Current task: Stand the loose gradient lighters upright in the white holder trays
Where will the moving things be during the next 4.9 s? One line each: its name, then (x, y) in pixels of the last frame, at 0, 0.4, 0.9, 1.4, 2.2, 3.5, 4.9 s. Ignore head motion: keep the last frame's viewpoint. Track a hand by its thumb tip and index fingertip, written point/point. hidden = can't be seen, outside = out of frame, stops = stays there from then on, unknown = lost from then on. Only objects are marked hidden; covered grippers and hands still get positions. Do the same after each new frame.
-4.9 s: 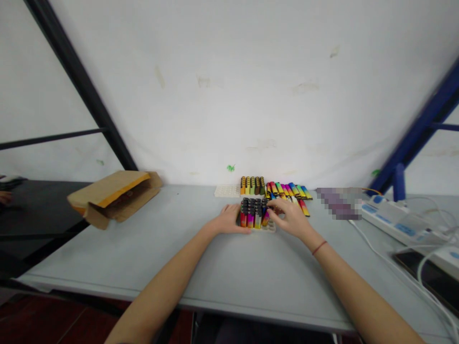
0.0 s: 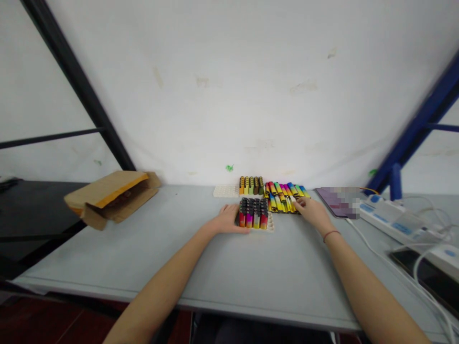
yellow-edged gradient lighter: (297, 204) (297, 204) (302, 199) (294, 195) hidden (282, 197) hidden
right hand: (295, 203)/(296, 205) (297, 205)/(298, 209) (301, 196)/(304, 199) (289, 192)/(293, 198) unknown

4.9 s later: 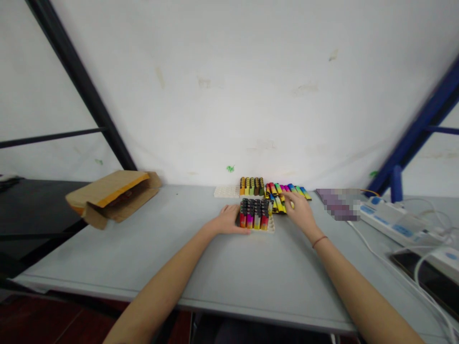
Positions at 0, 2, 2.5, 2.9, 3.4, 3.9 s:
red gradient lighter: (291, 204) (289, 207) (288, 208) (283, 206) (271, 210) (270, 209)
right hand: (287, 200)/(279, 194) (291, 198)/(287, 210) (291, 198)/(288, 210) (287, 192)/(282, 203) (271, 201)/(268, 202) (292, 202)/(288, 201)

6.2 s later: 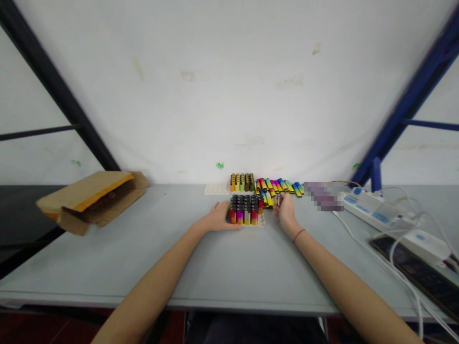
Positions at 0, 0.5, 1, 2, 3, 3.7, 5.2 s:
blue-yellow gradient lighter: hidden (281, 201) (275, 204) (263, 210) stops

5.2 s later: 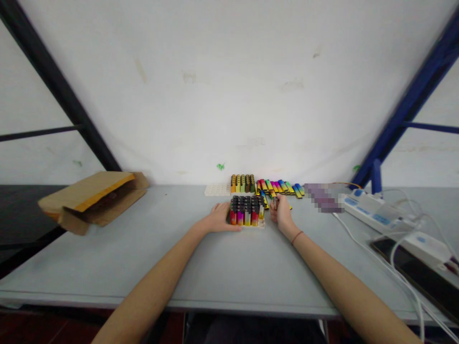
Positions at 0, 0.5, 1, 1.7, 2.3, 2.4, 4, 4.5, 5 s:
pale yellow gradient lighter: hidden (276, 204) (274, 204) (264, 212) stops

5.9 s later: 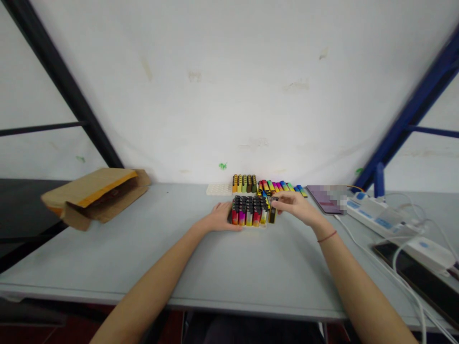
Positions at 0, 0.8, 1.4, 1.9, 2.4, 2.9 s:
white tray of black-topped gradient lighters: (249, 214) (249, 214) (200, 222) (167, 208) (211, 188) (218, 184)
empty white holder tray: (219, 189) (219, 189) (219, 189) (219, 209) (237, 221) (238, 223)
red gradient lighter: (257, 218) (256, 219) (208, 227) (169, 212) (215, 189) (222, 185)
green-yellow gradient lighter: (273, 212) (263, 220) (216, 226) (184, 207) (221, 189) (228, 185)
left hand: (241, 230)/(238, 207) (241, 230)/(239, 206) (191, 240)/(195, 217) (164, 223)/(162, 211) (209, 199)/(206, 192) (217, 192)/(212, 187)
right hand: (271, 203)/(271, 203) (265, 216)/(268, 210) (229, 208)/(226, 203) (219, 230)/(221, 223) (249, 241)/(241, 233) (249, 236)/(243, 232)

